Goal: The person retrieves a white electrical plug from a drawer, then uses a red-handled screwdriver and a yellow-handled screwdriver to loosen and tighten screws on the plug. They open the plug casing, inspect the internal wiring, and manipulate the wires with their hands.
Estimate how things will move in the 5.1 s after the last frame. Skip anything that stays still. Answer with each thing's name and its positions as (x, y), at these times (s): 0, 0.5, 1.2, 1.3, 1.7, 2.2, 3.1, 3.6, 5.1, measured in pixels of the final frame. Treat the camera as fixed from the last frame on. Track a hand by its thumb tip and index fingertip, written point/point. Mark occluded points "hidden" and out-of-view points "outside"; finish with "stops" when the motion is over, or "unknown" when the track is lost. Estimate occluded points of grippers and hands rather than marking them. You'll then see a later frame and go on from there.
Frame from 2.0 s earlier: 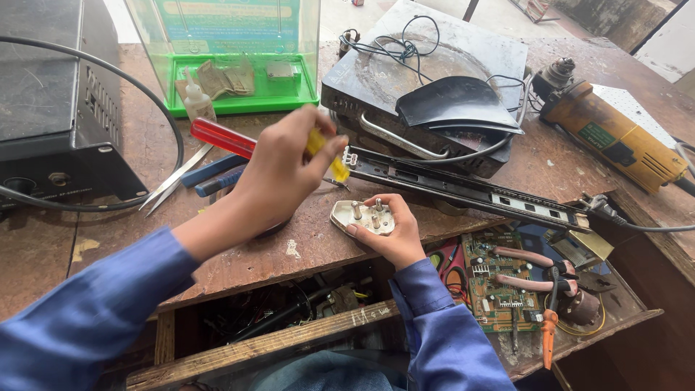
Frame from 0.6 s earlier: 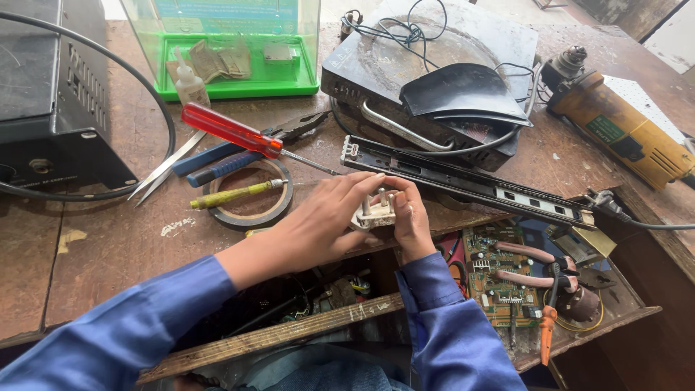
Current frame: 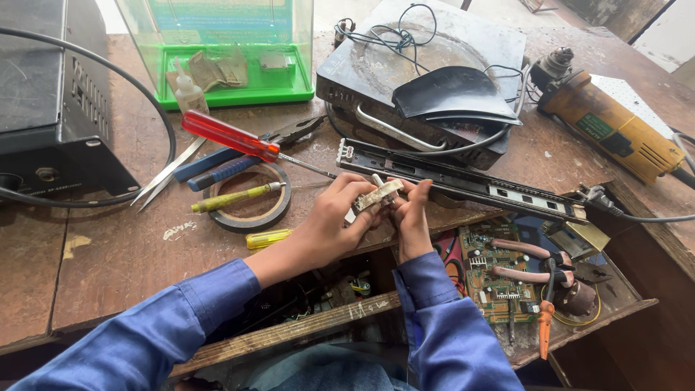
white plug base with pins: (378, 195) (369, 180) (382, 191) (384, 189) (388, 188) (389, 192) (387, 197) stops
left hand: (372, 213)/(374, 189) (371, 199)/(365, 176) (371, 215)/(370, 177) (364, 216)/(370, 179) (360, 222)/(375, 183) (365, 235)/(378, 193) (360, 215)/(376, 185) (363, 209)/(368, 187) (355, 217)/(371, 185)
right hand: (427, 183)/(390, 180) (372, 201)/(382, 190) (427, 181)/(385, 186) (418, 180)/(384, 183) (391, 191)/(380, 188) (389, 202)/(384, 189) (375, 207)/(380, 188) stops

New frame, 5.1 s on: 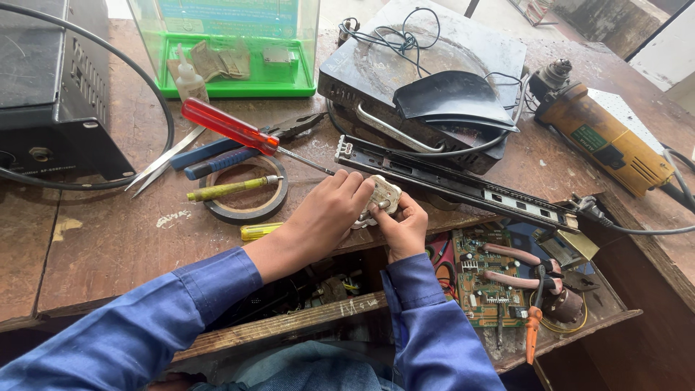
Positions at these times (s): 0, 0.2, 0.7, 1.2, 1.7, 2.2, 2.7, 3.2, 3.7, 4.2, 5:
left hand: (351, 214)/(368, 182) (350, 213)/(365, 187) (354, 214)/(366, 186) (354, 215)/(366, 188) (355, 210)/(367, 184) (358, 207)/(364, 185) (351, 213)/(364, 187) (354, 215)/(368, 188) (350, 216)/(361, 194) (365, 203)/(359, 192) (361, 202)/(357, 192)

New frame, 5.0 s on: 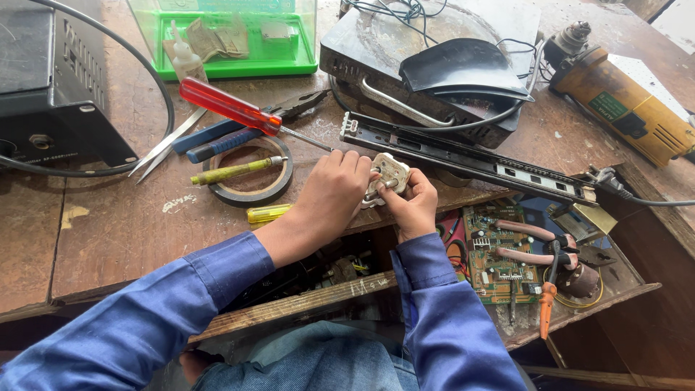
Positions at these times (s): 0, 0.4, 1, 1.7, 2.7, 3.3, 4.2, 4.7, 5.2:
small metal plug pin: hidden hidden hidden (374, 171) (365, 172) (354, 167) hidden hidden hidden
left hand: (368, 180)/(364, 170) (356, 195)/(367, 172) (357, 192)/(366, 172) (368, 183)/(365, 170) (356, 179)/(358, 169) (343, 165)/(347, 163) (309, 184)/(325, 173) (313, 180)/(334, 165) (316, 180)/(331, 164)

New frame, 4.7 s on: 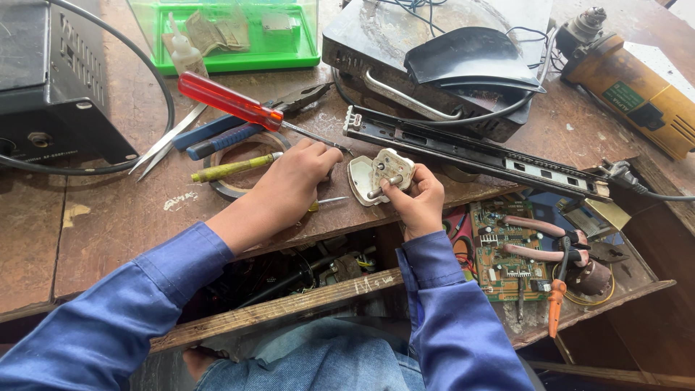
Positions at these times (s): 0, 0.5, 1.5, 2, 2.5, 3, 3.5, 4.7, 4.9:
white plug base with pins: (392, 171) (393, 171) (402, 174) (409, 173) (413, 173) (408, 173) (407, 174) (412, 174) (414, 177)
left hand: (316, 176)/(337, 161) (319, 176)/(334, 160) (344, 184)/(366, 151) (380, 176)/(388, 158) (399, 164)/(392, 160) (397, 166)/(386, 160) (395, 166)/(384, 162) (376, 162)/(384, 156) (368, 161)/(376, 157)
right hand: (383, 181)/(392, 166) (384, 181)/(392, 164) (401, 180)/(395, 162) (410, 179)/(404, 160) (413, 177)/(407, 157) (405, 177)/(404, 155) (405, 179)/(401, 161) (412, 179)/(409, 157) (415, 180)/(415, 160)

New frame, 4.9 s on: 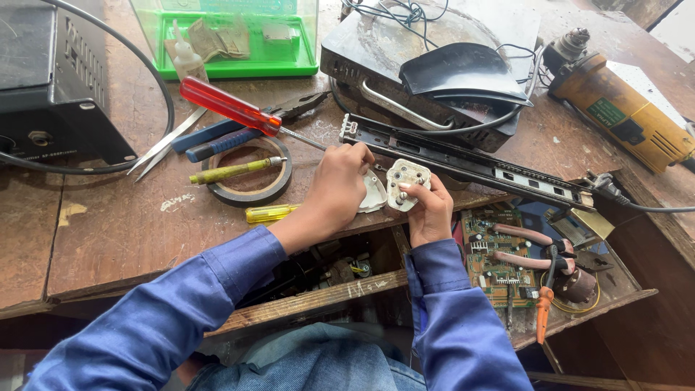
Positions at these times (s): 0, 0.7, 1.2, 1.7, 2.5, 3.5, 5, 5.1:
white plug base with pins: (407, 184) (412, 185) (411, 184) (408, 183) (402, 180) (403, 181) (393, 182) (392, 182)
small metal plug pin: (379, 167) hidden hidden (368, 158) (362, 158) (365, 179) hidden hidden
left hand: (363, 167)/(371, 163) (376, 174)/(379, 175) (376, 172)/(382, 171) (349, 166)/(366, 156) (363, 166)/(357, 155) (365, 186)/(365, 175) (340, 201)/(355, 187) (338, 199)/(355, 185)

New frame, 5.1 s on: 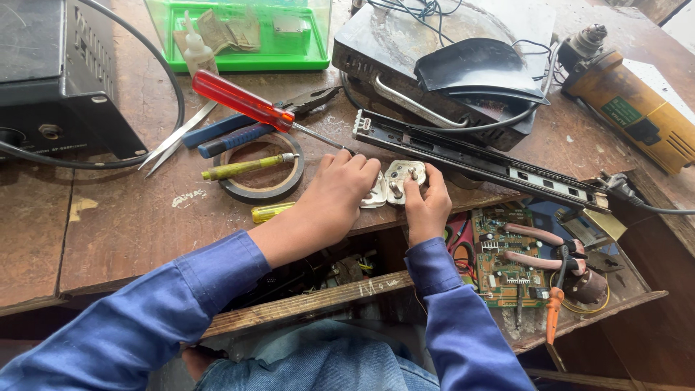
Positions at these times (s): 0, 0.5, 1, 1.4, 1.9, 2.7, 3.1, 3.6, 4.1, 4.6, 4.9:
small metal plug pin: hidden (379, 181) (385, 175) (400, 176) (397, 175) (400, 180) stops
left hand: (351, 197)/(369, 183) (353, 188)/(371, 175) (381, 176)/(378, 171) (390, 177)/(389, 175) (386, 180)/(388, 177) (379, 209)/(386, 186) (379, 206)/(384, 185) (394, 201)/(390, 186) (375, 193)/(389, 170) (383, 208)/(396, 192) (376, 213)/(392, 194)
right hand: (410, 178)/(420, 163) (407, 178)/(425, 164) (406, 180)/(419, 166) (397, 178)/(406, 171) (395, 178)/(402, 174) (398, 180)/(400, 181) (398, 181)/(400, 182) (400, 179)/(401, 181) (400, 181)/(400, 183) stops

